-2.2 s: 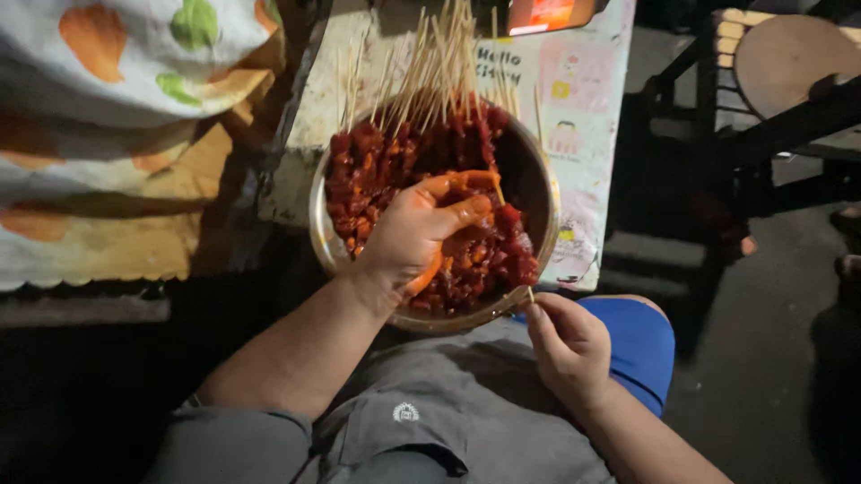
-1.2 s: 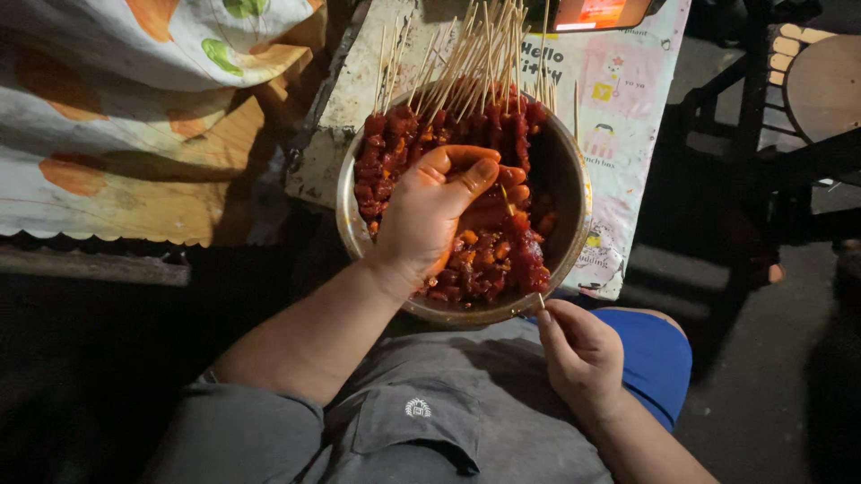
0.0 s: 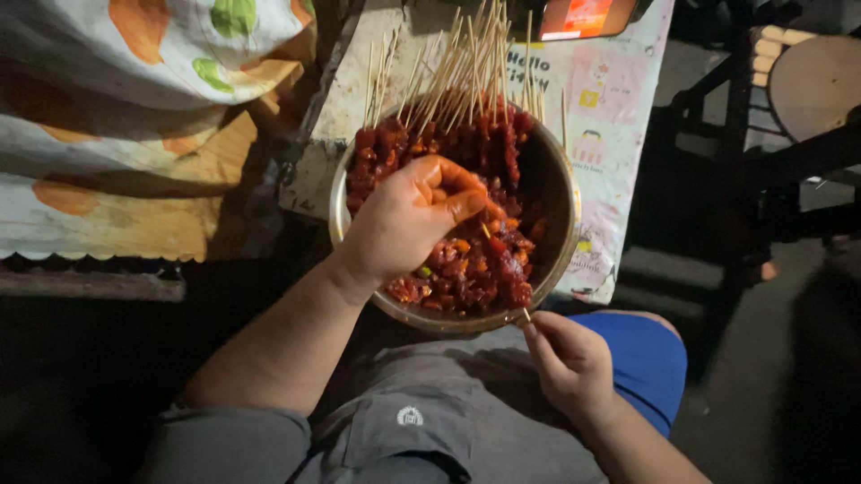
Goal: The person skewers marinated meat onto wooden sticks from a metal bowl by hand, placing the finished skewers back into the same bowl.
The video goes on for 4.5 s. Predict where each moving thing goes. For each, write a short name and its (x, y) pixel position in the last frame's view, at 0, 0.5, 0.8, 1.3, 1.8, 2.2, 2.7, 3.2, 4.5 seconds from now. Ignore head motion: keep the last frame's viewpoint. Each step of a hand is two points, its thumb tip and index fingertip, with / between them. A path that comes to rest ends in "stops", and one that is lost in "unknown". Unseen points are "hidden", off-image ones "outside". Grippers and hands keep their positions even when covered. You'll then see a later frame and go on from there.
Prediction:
wooden skewer loaded with meat: (507, 268) (518, 268) (519, 272) (518, 260) (527, 246) (512, 245) (523, 244) (519, 242) (512, 247)
small red marinated meat piece: (486, 208) (502, 216) (507, 238) (510, 233) (521, 225) (503, 213) (516, 211) (511, 210) (502, 215)
left hand: (478, 198)/(479, 193) (489, 202)/(496, 198) (496, 226)/(503, 218) (454, 191)/(467, 183) (435, 254)/(453, 247) (444, 243)/(453, 227) (458, 207)/(462, 197) (468, 227)/(474, 214) (400, 254)/(401, 256)
right hand: (530, 330)/(527, 325) (539, 330)/(533, 324) (538, 332)/(533, 324) (537, 327)/(531, 324) (545, 320)/(538, 308) (537, 321)/(526, 312) (542, 322)/(534, 310) (539, 325)/(531, 317) (536, 324)/(526, 315)

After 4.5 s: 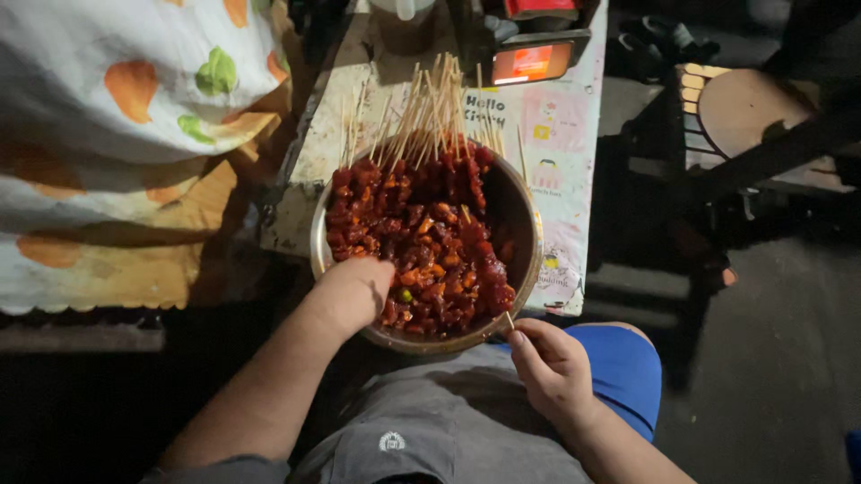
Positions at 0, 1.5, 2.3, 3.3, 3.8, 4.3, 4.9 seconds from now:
wooden skewer loaded with meat: (487, 266) (486, 265) (470, 284) (467, 289) (475, 284) stops
small red marinated meat piece: (475, 237) (474, 239) (455, 261) hidden hidden hidden hidden
orange marinated meat chunk: hidden (419, 223) (435, 221) (439, 243) (448, 242) (448, 233) (457, 241)
left hand: (381, 282)/(383, 283) (406, 205)/(421, 206) (429, 220)/(438, 214) (432, 232)/(442, 233) (441, 234)/(452, 230) (427, 218)/(452, 219) (448, 238)/(469, 245)
right hand: (516, 338)/(506, 331) (518, 340)/(508, 331) (506, 346)/(498, 338) (501, 349)/(495, 344) (506, 345)/(502, 341) stops

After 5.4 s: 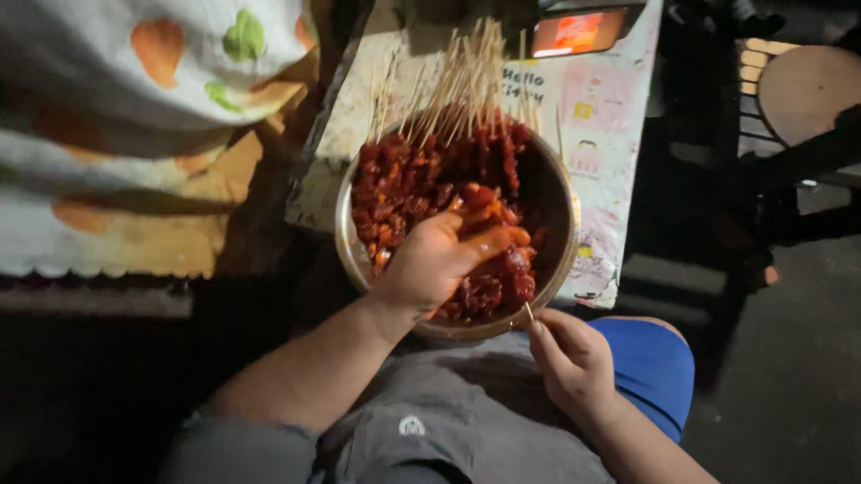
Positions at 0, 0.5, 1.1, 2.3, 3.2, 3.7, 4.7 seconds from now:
wooden skewer loaded with meat: (510, 258) (502, 238) (496, 243) (383, 155) stops
left hand: (503, 231)/(519, 225) (520, 264)/(528, 253) (496, 227)/(503, 200) (389, 177)/(349, 135) (471, 280)/(472, 253) (472, 270)/(472, 245) (472, 261)/(482, 218)
right hand: (534, 328)/(524, 320) (530, 327)/(525, 316) (530, 332)/(522, 319) (589, 334)/(542, 332) (560, 194)/(561, 192) (572, 179)/(570, 186) (667, 253)/(655, 241)

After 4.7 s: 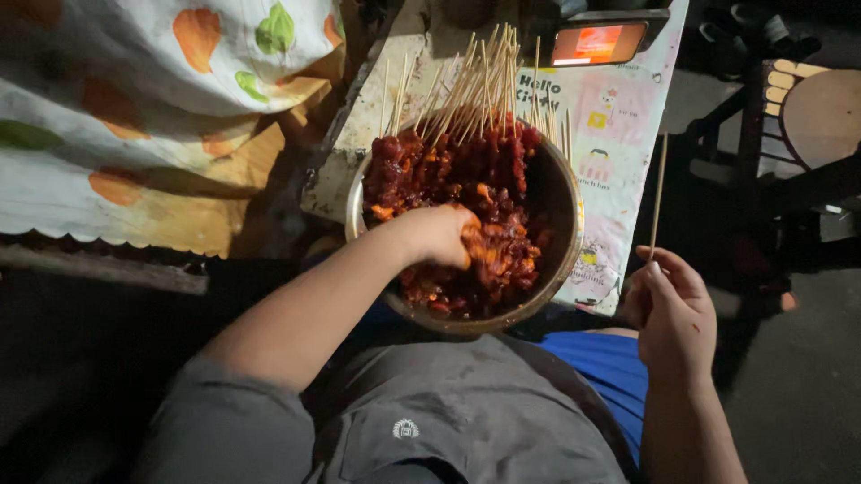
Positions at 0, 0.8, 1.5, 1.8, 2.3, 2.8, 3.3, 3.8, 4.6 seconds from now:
thin wooden skewer: (657, 215) (631, 219) (524, 271) (533, 264) (527, 266) (520, 267) (525, 271) stops
left hand: (466, 264)/(478, 224) (511, 264)/(530, 231) (421, 274)/(418, 258) (465, 291)/(479, 280) (431, 256)/(436, 247) (446, 271)/(465, 262) (442, 242)/(447, 226) (432, 247)/(442, 237) (434, 233)/(439, 222)
right hand: (654, 262)/(644, 250) (628, 277)/(615, 263) (544, 313)/(533, 314) (546, 310)/(533, 309) (544, 317)/(536, 313) (538, 319)/(527, 319) stops

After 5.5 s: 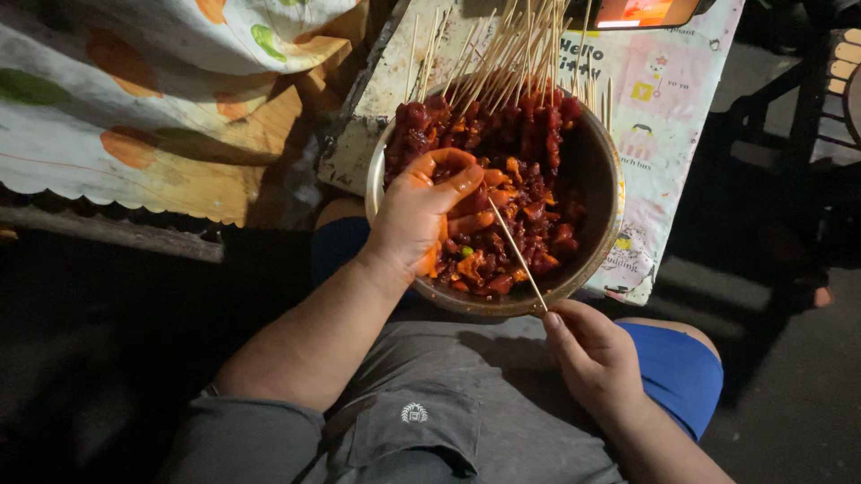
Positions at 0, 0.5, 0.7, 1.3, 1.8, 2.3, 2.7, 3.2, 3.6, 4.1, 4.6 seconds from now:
dark red marinated meat piece: (476, 196) (479, 189) (486, 190) (504, 201) (502, 198) (513, 218) (503, 206) (509, 213) (513, 212) (510, 222) (522, 227)
left hand: (471, 168)/(470, 161) (477, 168)/(481, 158) (480, 171)/(483, 160) (499, 192)/(508, 183) (483, 178)/(499, 179) (503, 206)/(516, 203) (486, 186)/(518, 190) (498, 200)/(522, 206) (494, 196)/(531, 199) (491, 192)/(521, 202) (507, 216)/(534, 219)
right hand: (549, 322)/(542, 307) (546, 326)/(541, 313) (547, 324)/(538, 313) (545, 326)/(544, 315) (547, 326)/(545, 313) (546, 330)/(544, 317) (549, 325)/(545, 314) (546, 330)/(543, 320) (554, 329)/(547, 321) (548, 327)/(545, 321) (550, 335)/(545, 329)

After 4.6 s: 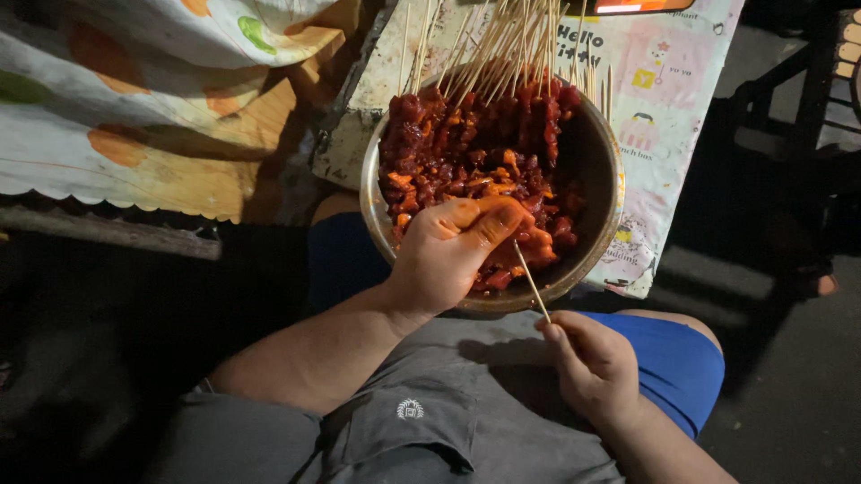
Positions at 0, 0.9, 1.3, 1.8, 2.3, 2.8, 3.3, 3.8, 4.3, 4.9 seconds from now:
thin wooden skewer: (529, 274) (521, 250) (545, 244) (567, 233) (562, 236) (564, 240) (531, 250) (521, 256) (524, 263) (521, 265)
dark red marinated meat piece: (519, 223) (515, 220) (547, 239) (568, 232) (563, 235) (565, 242) (533, 251) (523, 258) (525, 264) (524, 269)
red marinated meat piece: hidden hidden hidden hidden hidden (510, 203) (481, 180) (482, 181) (498, 193) (492, 201)
left hand: (504, 213)/(532, 215) (509, 207)/(536, 216) (545, 254)/(559, 234) (487, 215)/(487, 200) (505, 249)/(506, 246) (509, 212)/(518, 202) (460, 170)/(477, 166) (474, 167)/(492, 166) (490, 190)/(509, 192) (479, 186)/(507, 199)
right hand: (550, 331)/(545, 325) (546, 322)/(536, 310) (554, 309)/(547, 298) (579, 302)/(571, 289) (571, 306)/(565, 292) (575, 311)/(567, 298) (550, 317)/(546, 303) (547, 323)/(545, 307) (549, 327)/(544, 313) (547, 328)/(543, 315)

